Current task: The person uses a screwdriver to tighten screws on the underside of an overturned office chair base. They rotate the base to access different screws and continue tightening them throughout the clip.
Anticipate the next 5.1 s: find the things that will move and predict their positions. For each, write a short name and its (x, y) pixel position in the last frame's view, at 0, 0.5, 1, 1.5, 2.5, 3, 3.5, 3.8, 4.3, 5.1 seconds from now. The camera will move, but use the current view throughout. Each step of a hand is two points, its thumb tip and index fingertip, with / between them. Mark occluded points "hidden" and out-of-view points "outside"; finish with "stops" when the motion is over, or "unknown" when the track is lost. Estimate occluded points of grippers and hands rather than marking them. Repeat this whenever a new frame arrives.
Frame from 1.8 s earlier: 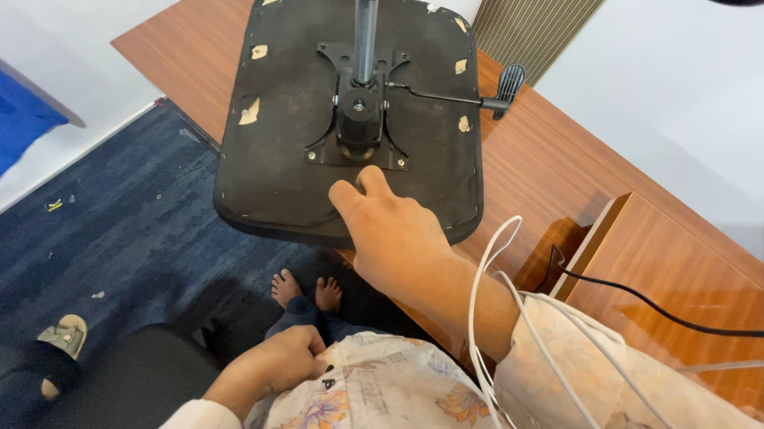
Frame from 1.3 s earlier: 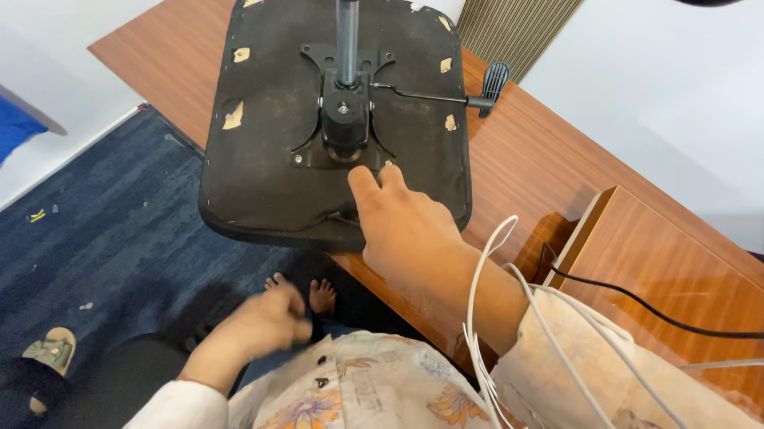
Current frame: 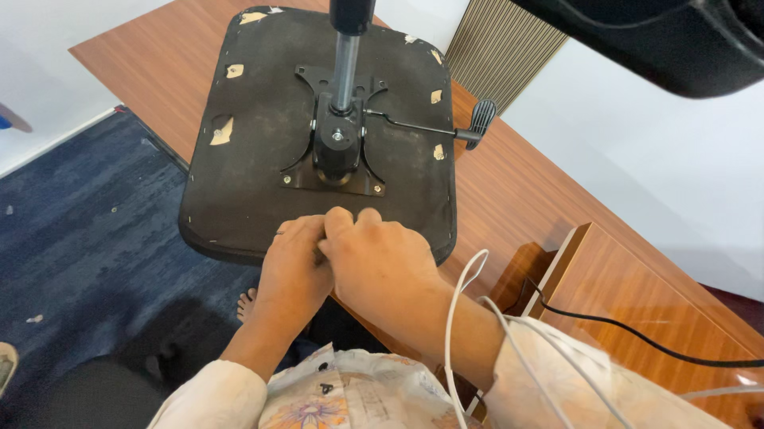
small dark screwdriver: (322, 247) (321, 254) (319, 254) (312, 263) (326, 250) (326, 244) (319, 232) (316, 232) (315, 229) hidden
left hand: (331, 245)/(334, 226) (327, 249)/(338, 226) (323, 252)/(332, 233) (329, 250)/(325, 243) (330, 250)/(338, 229) (336, 246)/(345, 217) (331, 237)/(333, 215) (336, 229)/(332, 215) (332, 229)/(326, 223) (337, 234)/(336, 213)
right hand: (331, 255)/(348, 235) (336, 263)/(350, 242) (354, 279)/(345, 243) (341, 282)/(335, 249) (341, 266)/(339, 229) (335, 257)/(341, 226) (323, 235)/(334, 208) (338, 246)/(325, 213) (325, 239)/(311, 200) (310, 235)/(314, 209)

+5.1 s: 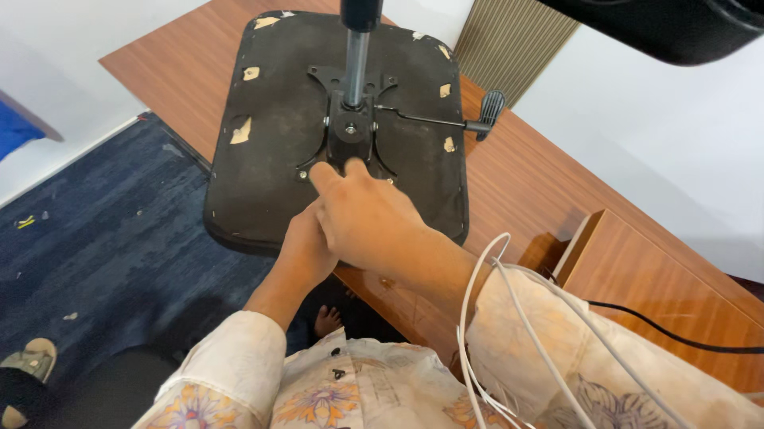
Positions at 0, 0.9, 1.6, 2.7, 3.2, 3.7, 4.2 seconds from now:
small dark screwdriver: hidden (343, 214) (334, 219) (326, 219) (324, 224) hidden hidden
left hand: (350, 219)/(349, 199) (345, 227)/(351, 217) (350, 221)/(349, 213) (348, 216)/(347, 202) (348, 221)/(348, 211) (345, 226)/(341, 223) (346, 230)/(342, 221)
right hand: (325, 217)/(328, 192) (334, 224)/(326, 196) (347, 227)/(340, 197) (334, 223)/(345, 198) (327, 223)/(341, 200) (324, 217)/(338, 198) (326, 223)/(339, 209)

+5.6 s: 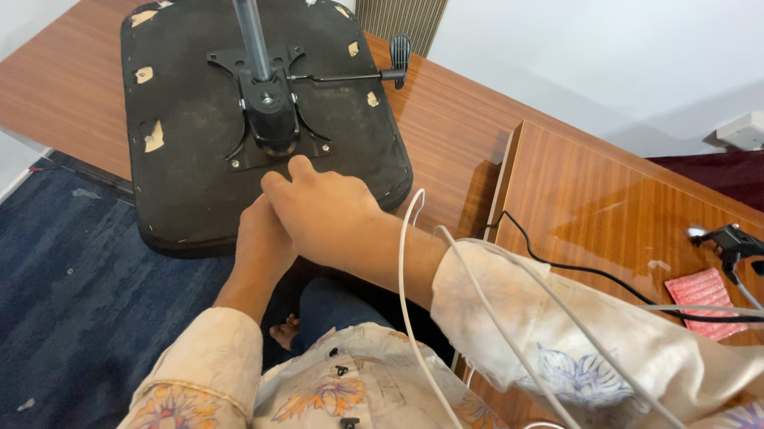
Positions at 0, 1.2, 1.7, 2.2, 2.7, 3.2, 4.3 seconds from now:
small dark screwdriver: hidden (289, 213) (287, 213) (287, 215) (290, 211) (296, 208) (302, 200)
left hand: (305, 211)/(296, 206) (312, 203)/(305, 197) (301, 211)/(305, 195) (300, 205)/(303, 190) (304, 201)/(297, 198) (309, 200)/(307, 192) (299, 209)/(306, 192)
right hand: (299, 235)/(285, 194) (306, 230)/(290, 198) (315, 225)/(299, 195) (308, 230)/(293, 198) (313, 225)/(296, 197) (302, 215)/(299, 189) (304, 211)/(318, 187)

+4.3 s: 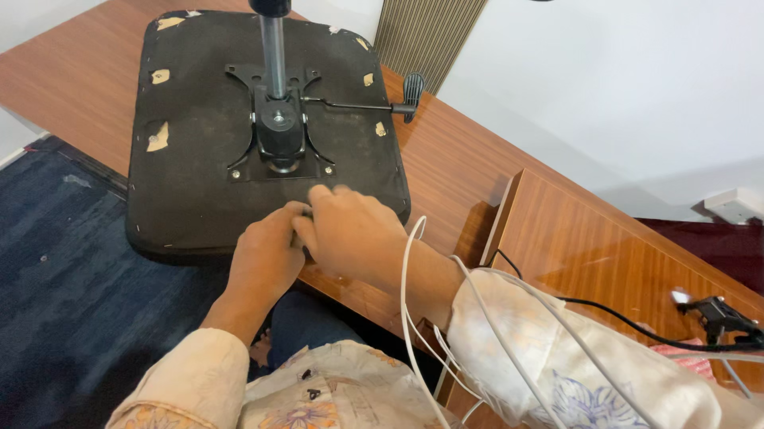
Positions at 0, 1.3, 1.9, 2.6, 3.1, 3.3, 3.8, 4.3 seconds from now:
small dark screwdriver: (303, 220) (295, 219) (298, 218) (297, 211) (292, 215) (292, 220) (291, 232) (288, 235)
right hand: (303, 232)/(321, 211) (306, 232)/(307, 210) (299, 221)/(306, 208) (293, 226)/(305, 200) (295, 223)/(295, 196) (296, 233)/(294, 205) (305, 242)/(299, 209) (305, 249)/(298, 213)

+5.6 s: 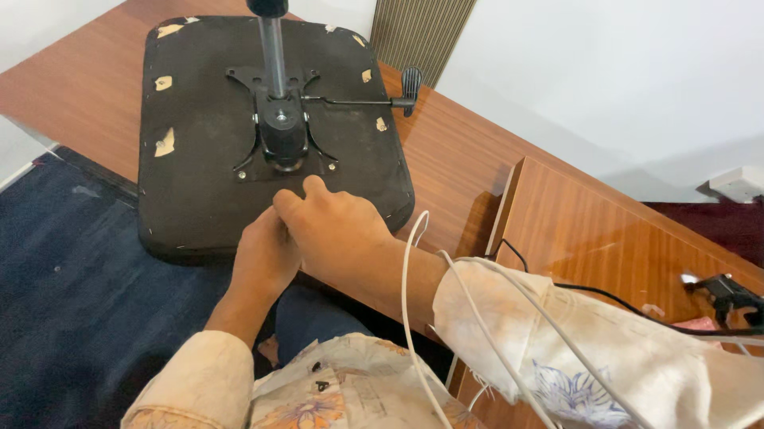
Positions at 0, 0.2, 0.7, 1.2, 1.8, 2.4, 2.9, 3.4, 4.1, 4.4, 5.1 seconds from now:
left hand: (303, 221)/(298, 219) (306, 222)/(305, 210) (312, 229)/(313, 216) (303, 229)/(296, 228) (312, 229)/(305, 216) (308, 223)/(305, 221) (311, 221)/(303, 220) (297, 218)/(299, 209) (306, 222)/(304, 213) (313, 226)/(309, 222) (310, 230)/(313, 217)
right hand: (300, 247)/(292, 211) (290, 225)/(310, 213) (302, 235)/(315, 216) (314, 254)/(296, 218) (300, 252)/(289, 220) (301, 239)/(304, 213) (314, 253)/(303, 215) (313, 245)/(301, 211) (306, 239)/(314, 215) (301, 235)/(318, 217) (311, 255)/(317, 223)

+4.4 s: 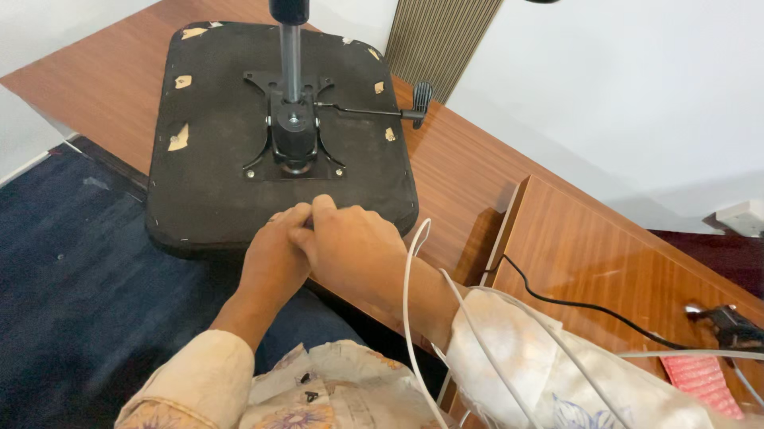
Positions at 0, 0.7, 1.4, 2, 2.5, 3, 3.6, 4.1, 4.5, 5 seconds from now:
small dark screwdriver: (308, 224) (305, 234) (302, 219) (304, 224) (305, 228) (304, 225) (311, 220) (317, 216) (322, 213) (316, 217)
right hand: (301, 237)/(319, 221) (309, 257)/(317, 227) (302, 233)/(324, 220) (296, 221)/(318, 218) (307, 229)/(327, 221) (302, 230)/(320, 225) (300, 224)/(320, 221) (308, 228)/(326, 222) (319, 251)/(313, 223) (311, 257)/(306, 226)

